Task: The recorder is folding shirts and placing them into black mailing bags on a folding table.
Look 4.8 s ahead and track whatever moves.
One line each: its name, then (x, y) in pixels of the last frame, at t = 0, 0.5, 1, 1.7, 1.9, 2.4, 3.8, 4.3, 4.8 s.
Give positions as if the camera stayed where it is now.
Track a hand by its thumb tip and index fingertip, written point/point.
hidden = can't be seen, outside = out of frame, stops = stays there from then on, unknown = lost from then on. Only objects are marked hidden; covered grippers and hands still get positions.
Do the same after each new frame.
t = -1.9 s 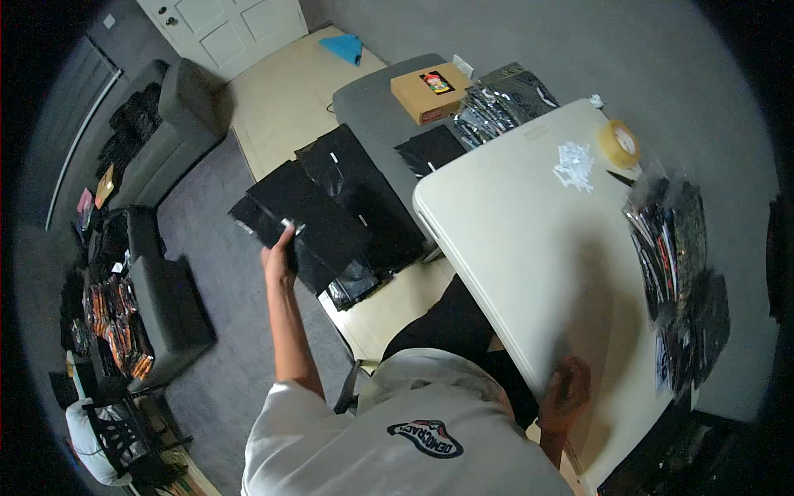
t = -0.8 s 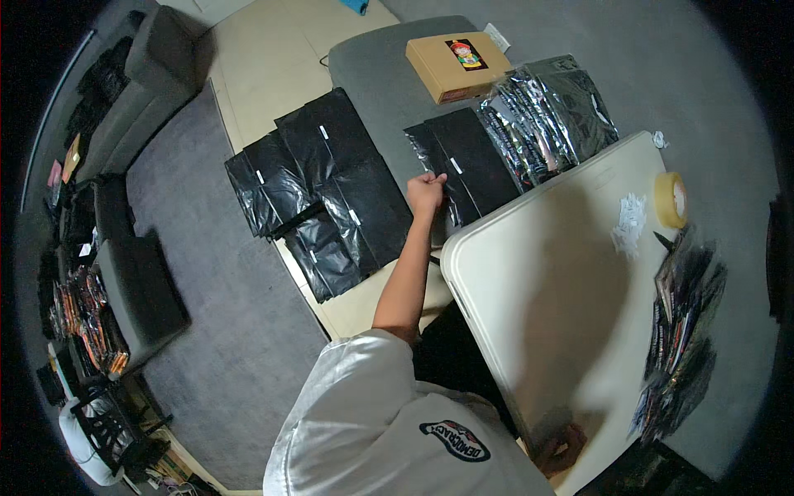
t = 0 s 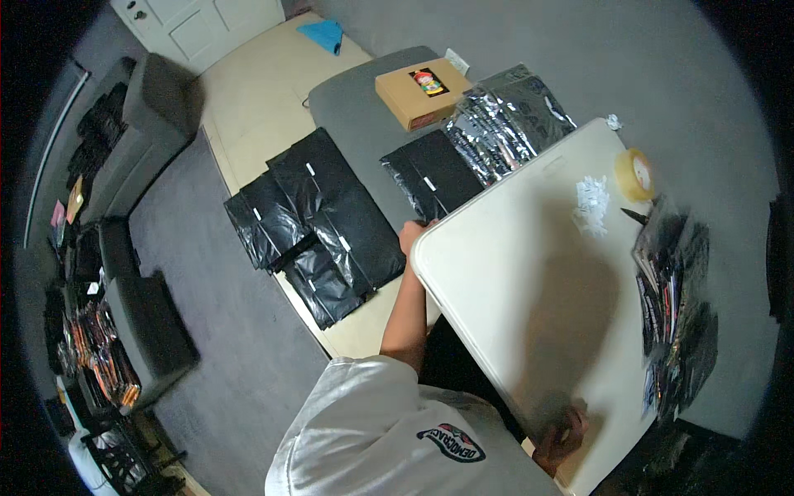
folded black mailer package with white label: (434, 177) (421, 163) hidden hidden hidden hidden hidden hidden hidden
large black mailing bag: hidden hidden (637, 462) (637, 462) (637, 462) (625, 454) (626, 453) (638, 467) (585, 411)
left hand: (437, 224)/(427, 234) (416, 231)/(411, 232) (367, 261)/(366, 254) (529, 297)/(528, 271) (522, 306)/(524, 282) (516, 299)/(520, 279) (515, 309)/(524, 289) (526, 306)/(528, 288) (534, 303)/(533, 290)
right hand: (552, 423)/(571, 410) (545, 426)/(560, 411) (556, 438)/(582, 434) (564, 446)/(588, 443) (592, 491)/(608, 487) outside outside (618, 466)/(621, 465) (590, 364)/(592, 354)

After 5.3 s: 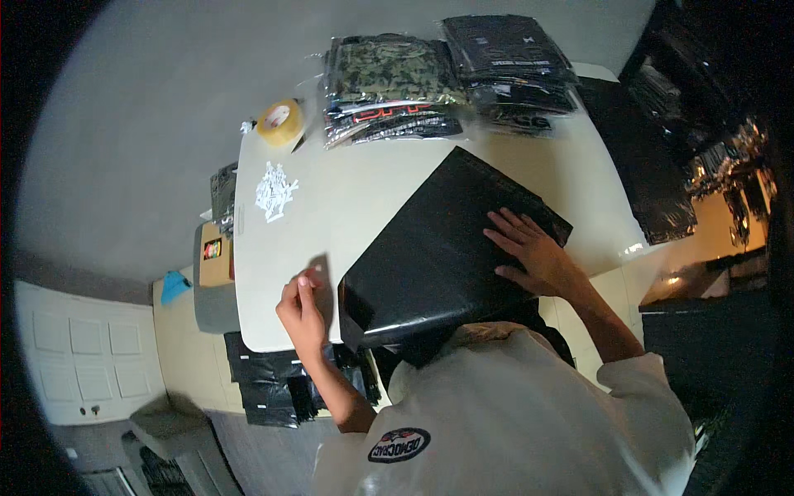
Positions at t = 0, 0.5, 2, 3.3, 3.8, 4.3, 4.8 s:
large black mailing bag: (440, 254) (445, 253) (446, 234) (421, 245) (419, 245) (407, 267) (423, 243)
left hand: (302, 276)/(312, 274) (334, 297)/(312, 285) (368, 222)/(341, 196) (366, 331)/(356, 329) (363, 331)/(344, 323) (338, 337)/(326, 328) (419, 266)/(389, 242)
right hand: (496, 271)/(488, 231) (500, 255)/(502, 209) (458, 192)/(467, 155) (340, 294)/(333, 293) (344, 301)/(342, 299) (383, 259)/(365, 234) (445, 271)/(446, 224)

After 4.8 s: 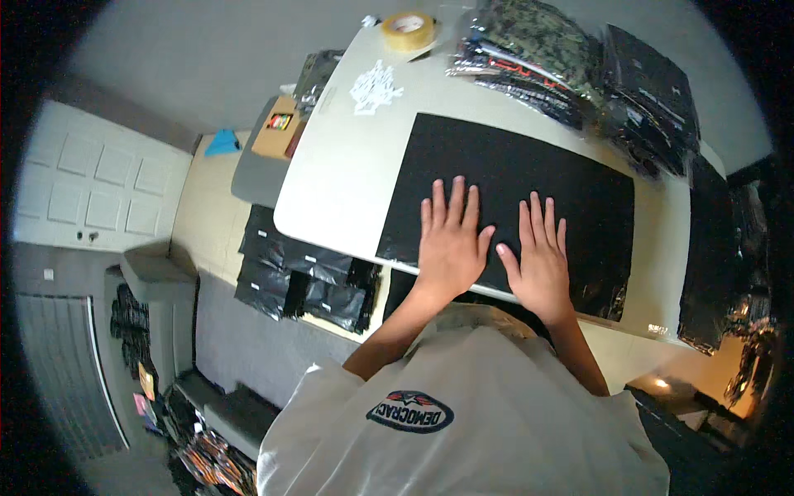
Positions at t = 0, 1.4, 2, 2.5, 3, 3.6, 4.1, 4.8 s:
large black mailing bag: (511, 208) (524, 217) stops
dark SAF shirt in clear plastic: (651, 84) (651, 84) (651, 84) (651, 84) (653, 83) (573, 194) (551, 221) (635, 250)
left hand: (485, 228)/(469, 190) (496, 156)/(483, 118) (467, 152)/(451, 110) unknown
right hand: (505, 246)/(529, 204) (536, 180)/(559, 149) (552, 185)/(578, 152) (646, 139)/(646, 133) (651, 117)/(652, 105) (573, 222)/(583, 221) (574, 203)/(596, 190) (667, 269)/(670, 261)

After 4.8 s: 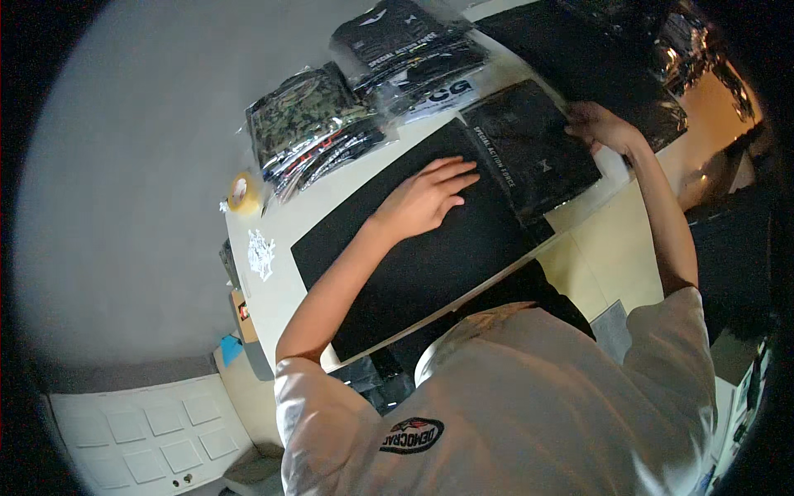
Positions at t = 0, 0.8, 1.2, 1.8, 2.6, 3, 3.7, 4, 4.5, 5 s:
large black mailing bag: (419, 248) (425, 246) (423, 245) (419, 251) (415, 248) (419, 243) (426, 239) (426, 239) (426, 230) (416, 232)
dark SAF shirt in clear plastic: (531, 149) (526, 152) (528, 148) (521, 151) (514, 163) (498, 165) hidden hidden hidden hidden
left hand: (460, 200)/(474, 180) (467, 199)/(483, 184) (468, 201)/(478, 189) (478, 204)/(474, 192) (479, 190)/(477, 185) (477, 189)/(476, 183) (432, 136)/(430, 128) (446, 132)/(437, 134) (432, 113)/(427, 118) (390, 106)/(392, 112)
right hand: (567, 128)/(566, 117) (561, 134)/(555, 108) (561, 133)/(555, 109) (557, 130)/(548, 110) (542, 132)/(535, 120) (508, 156)/(497, 143) (528, 247)/(534, 261) (520, 255)/(520, 274) (520, 253)/(521, 272) (525, 244)/(528, 252)

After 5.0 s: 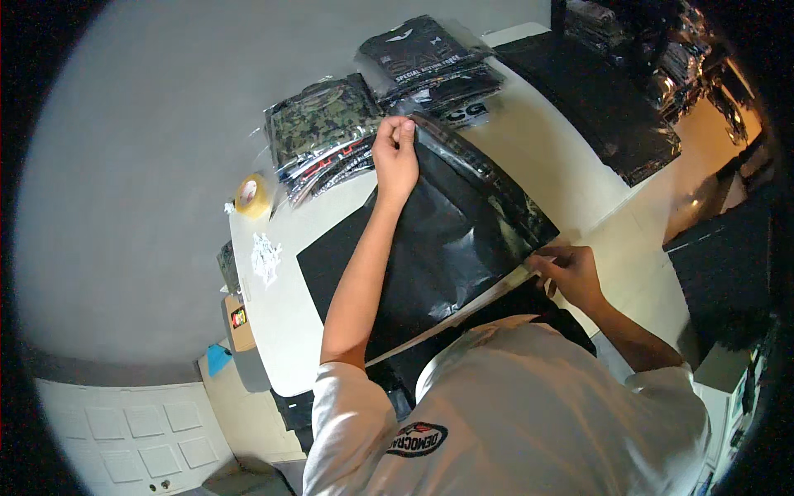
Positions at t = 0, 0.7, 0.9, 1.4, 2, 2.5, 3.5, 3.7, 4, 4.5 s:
large black mailing bag: (428, 242) (375, 209) (346, 179) (275, 197) (365, 196) (434, 235) (428, 237) (428, 240) (427, 240) (435, 231)
left hand: (409, 121)/(409, 127) (258, 130)/(268, 132) (203, 145)/(213, 145) (96, 219)/(112, 204) (311, 6)/(297, 19) (396, 146)/(394, 142) (358, 207)/(338, 194) (351, 209)/(331, 197) (346, 212)/(324, 199) (363, 206)/(347, 185)
right hand: (530, 256)/(532, 265) (496, 150)/(513, 146) (463, 91)/(494, 88) outside (534, 186)/(540, 187) (569, 235)/(576, 247) (426, 192)/(423, 153) (433, 186)/(432, 146) (434, 182)/(436, 142) (387, 238)/(385, 195)

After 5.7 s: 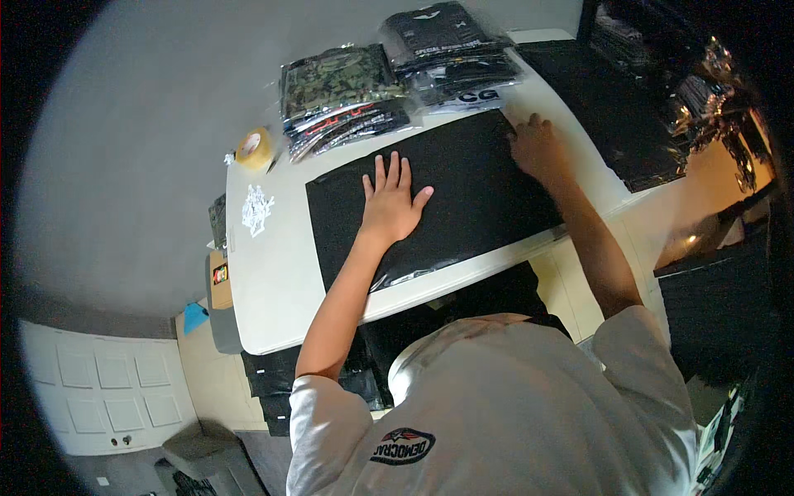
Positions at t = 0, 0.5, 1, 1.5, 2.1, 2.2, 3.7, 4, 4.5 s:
large black mailing bag: (434, 201) (435, 199) (438, 201) (443, 204) (434, 206) (426, 210) (408, 208) (413, 211) (412, 213)
left hand: (430, 185)/(402, 156) (435, 189)/(402, 158) (461, 187)/(431, 152) (506, 185)/(480, 140) (404, 149)/(395, 125) (382, 151)/(376, 129) (481, 164)/(478, 135) (487, 167)/(477, 132) (490, 167)/(475, 132)
right hand: (510, 139)/(520, 129) (499, 139)/(522, 133) (521, 162)/(529, 155) (529, 188)/(529, 158) (510, 181)/(510, 133) (499, 183)/(498, 131) (475, 248)/(498, 190) (480, 253)/(501, 191) (483, 258)/(502, 192)

